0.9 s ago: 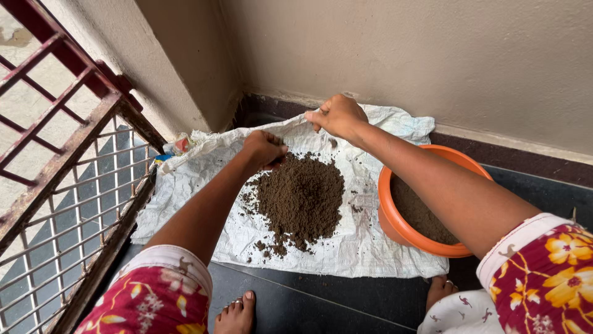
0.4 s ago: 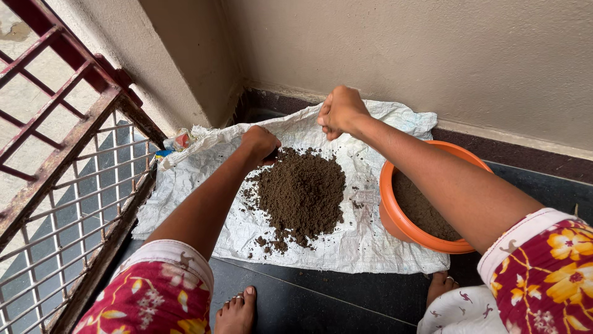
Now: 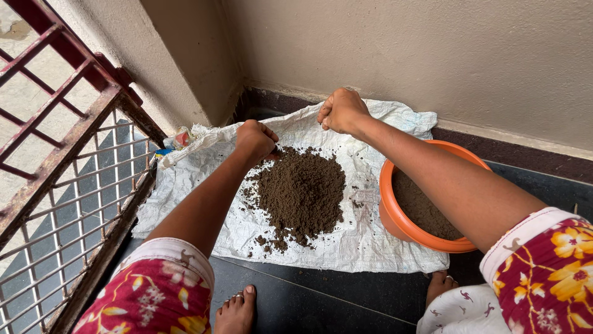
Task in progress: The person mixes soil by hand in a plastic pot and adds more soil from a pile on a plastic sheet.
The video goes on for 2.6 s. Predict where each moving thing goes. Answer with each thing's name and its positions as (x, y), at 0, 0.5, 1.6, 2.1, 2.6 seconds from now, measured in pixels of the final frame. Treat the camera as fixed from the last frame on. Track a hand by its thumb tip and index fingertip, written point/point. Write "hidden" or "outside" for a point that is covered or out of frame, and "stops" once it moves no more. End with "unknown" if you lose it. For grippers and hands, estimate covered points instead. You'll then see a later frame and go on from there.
left hand: (272, 144)/(276, 143) (276, 125)/(273, 139) (280, 141)/(285, 145) (293, 157)/(299, 148) (411, 229)/(411, 175)
right hand: (318, 121)/(319, 121) (307, 124)/(325, 125) (365, 119)/(346, 113) (424, 199)/(417, 186) (390, 199)/(408, 178)

